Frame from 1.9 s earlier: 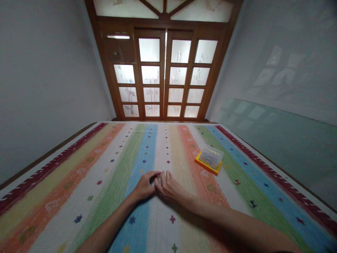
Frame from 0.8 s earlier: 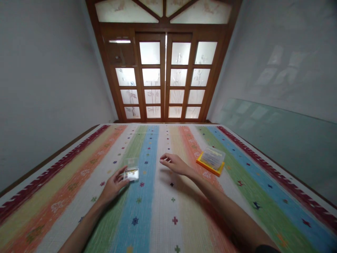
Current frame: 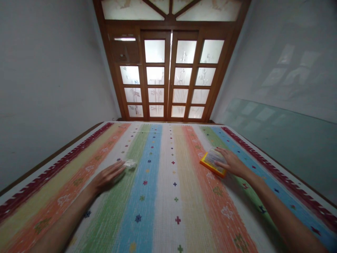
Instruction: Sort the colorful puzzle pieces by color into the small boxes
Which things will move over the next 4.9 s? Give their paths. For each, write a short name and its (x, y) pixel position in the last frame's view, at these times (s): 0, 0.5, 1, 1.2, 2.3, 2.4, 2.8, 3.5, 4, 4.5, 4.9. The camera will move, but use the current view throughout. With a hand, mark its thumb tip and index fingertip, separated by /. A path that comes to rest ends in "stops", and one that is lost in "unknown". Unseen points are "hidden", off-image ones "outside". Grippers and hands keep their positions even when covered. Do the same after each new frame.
small clear plastic box: (127, 164) (104, 162) (104, 157) (102, 159) (92, 171) stops
clear hinged plastic box: (216, 156) (216, 156) (181, 186) (171, 194) (166, 194) (165, 195) (166, 193) (143, 182) (114, 157) (123, 160) (123, 160)
bunch of pale lime puzzle pieces: hidden hidden hidden hidden hidden hidden hidden (146, 178) (135, 170) (126, 163) (125, 165)
left hand: (118, 175)/(125, 170) (107, 167)/(106, 158) (105, 162)/(104, 160) (104, 164)/(102, 163) (140, 196)/(138, 179) (158, 204)/(155, 181) (164, 202)/(165, 179) (139, 186)/(140, 168) (112, 168)/(112, 154) (114, 171)/(123, 164) (112, 171)/(120, 164)
right hand: (215, 160)/(213, 151) (215, 158)/(213, 150) (184, 187)/(179, 174) (174, 201)/(168, 186) (168, 198)/(162, 188) (168, 198)/(161, 188) (167, 199)/(160, 186) (173, 162)/(172, 164) (213, 157)/(211, 153) (210, 162)/(208, 153) (211, 161)/(208, 154)

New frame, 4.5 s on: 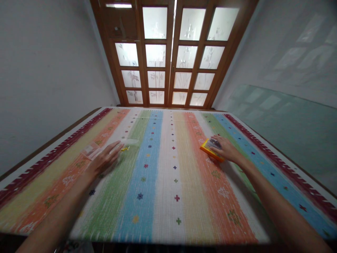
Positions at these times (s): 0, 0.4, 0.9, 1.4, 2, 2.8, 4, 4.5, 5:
clear hinged plastic box: (123, 144) (123, 144) (111, 139) (108, 141) (105, 140) stops
clear hinged plastic box: (215, 145) (215, 144) (205, 149) (163, 183) (159, 181) (154, 179) (110, 146) (116, 143) (121, 144)
bunch of dark red puzzle pieces: (215, 143) (215, 142) (204, 148) (162, 178) hidden hidden (111, 147) (117, 147) (125, 149)
left hand: (115, 154)/(123, 148) (113, 155)/(120, 148) (116, 143)/(110, 137) (115, 146)/(110, 149) (154, 193)/(160, 168) (156, 191)/(158, 168) (114, 156)/(102, 140) (115, 152)/(113, 139) (116, 152)/(121, 143)
right hand: (210, 147)/(209, 139) (212, 146)/(209, 139) (201, 153)/(196, 147) (165, 193)/(157, 184) (159, 191)/(153, 182) (159, 184)/(151, 178) (160, 172)/(156, 165) (161, 173)/(157, 168) (161, 173)/(157, 170)

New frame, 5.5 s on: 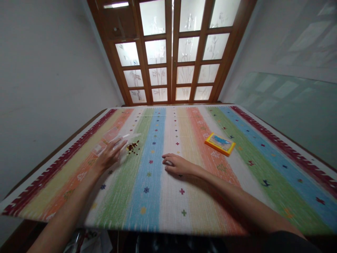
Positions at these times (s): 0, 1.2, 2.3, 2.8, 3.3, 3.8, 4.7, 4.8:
clear hinged plastic box: (127, 140) (125, 130) (128, 131) stops
clear hinged plastic box: (221, 142) (221, 142) (221, 142) (221, 142) (221, 142) (220, 141) (172, 167) (171, 168)
bunch of blue puzzle pieces: (221, 141) (221, 141) (221, 141) (221, 141) (221, 141) (220, 140) (173, 166) (172, 166)
left hand: (120, 150)/(127, 143) (127, 138)/(122, 128) (129, 136)/(130, 135) (142, 149)/(140, 141) (138, 146)/(140, 144) (140, 145)/(141, 145) (173, 176)/(173, 155) (173, 177)/(173, 157)
right hand: (166, 168)/(162, 166) (167, 168)/(162, 167) (167, 169)/(163, 166) (167, 170)/(163, 167) (186, 152)/(182, 152) (215, 143)/(216, 135) (175, 176)/(170, 164) (174, 176)/(168, 164)

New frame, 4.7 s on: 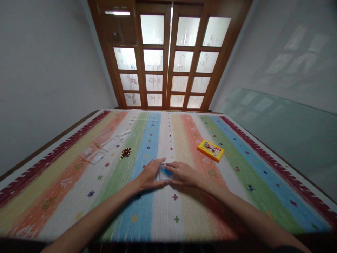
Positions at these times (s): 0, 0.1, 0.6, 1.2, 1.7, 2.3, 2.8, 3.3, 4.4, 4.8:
clear hinged plastic box: (166, 172) (165, 173) (165, 172) (163, 171) (163, 171) (162, 170) (166, 169) (147, 164) (122, 141) (124, 139)
bunch of blue puzzle pieces: (167, 171) (166, 172) (164, 171) (163, 170) (163, 170) (164, 169) (167, 165) (148, 162) (119, 148) (124, 151)
left hand: (167, 182)/(167, 160) (167, 182)/(167, 162) (160, 181)/(166, 163) (160, 176)/(164, 160) (163, 178)/(163, 163) (165, 181)/(164, 163) (164, 177)/(162, 156) (145, 170)/(145, 150) (116, 153)/(120, 140) (116, 153)/(123, 143)
right hand: (169, 182)/(163, 169) (168, 182)/(162, 169) (165, 181)/(155, 174) (167, 173)/(158, 171) (167, 174)/(157, 172) (167, 175)/(159, 168) (170, 147)/(169, 148) (171, 149)/(168, 152) (178, 165)/(174, 169) (178, 165)/(174, 169)

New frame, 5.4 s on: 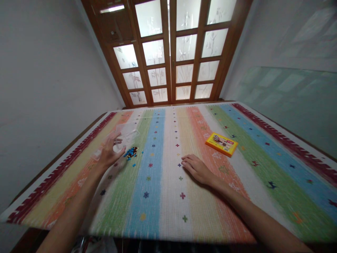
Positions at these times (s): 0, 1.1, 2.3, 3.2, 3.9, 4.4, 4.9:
clear hinged plastic box: (124, 138) (154, 129) (146, 127) stops
left hand: (126, 148)/(122, 135) (154, 141)/(158, 140) (139, 138)/(143, 134) (142, 147)/(142, 148) (140, 152)/(135, 143) (142, 148)/(138, 150) (135, 146)/(135, 147)

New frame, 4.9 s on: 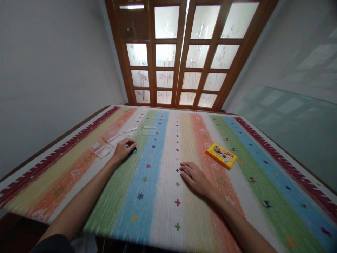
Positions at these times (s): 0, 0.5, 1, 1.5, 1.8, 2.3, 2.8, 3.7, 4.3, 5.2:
yellow hinged box: (221, 156) (218, 154) (203, 158) (167, 176) (171, 173) (172, 173) (137, 146) (118, 132) (121, 133) (126, 132)
bunch of green puzzle pieces: hidden hidden hidden (172, 177) (171, 182) (172, 184) (139, 154) (124, 144) (124, 145) (129, 147)
left hand: (135, 144)/(134, 145) (139, 151)/(138, 147) (137, 149)/(137, 148) (160, 187)/(160, 156) (162, 187)/(163, 159) (160, 178)/(166, 161) (129, 155)/(128, 141) (111, 144)/(111, 131) (112, 145)/(115, 134) (112, 145)/(120, 135)
right hand: (183, 172)/(179, 173) (209, 154)/(210, 150) (198, 164)/(197, 152) (164, 170)/(164, 166) (178, 153)/(180, 155) (183, 151)/(181, 152) (182, 159)/(181, 160) (183, 162)/(182, 162) stops

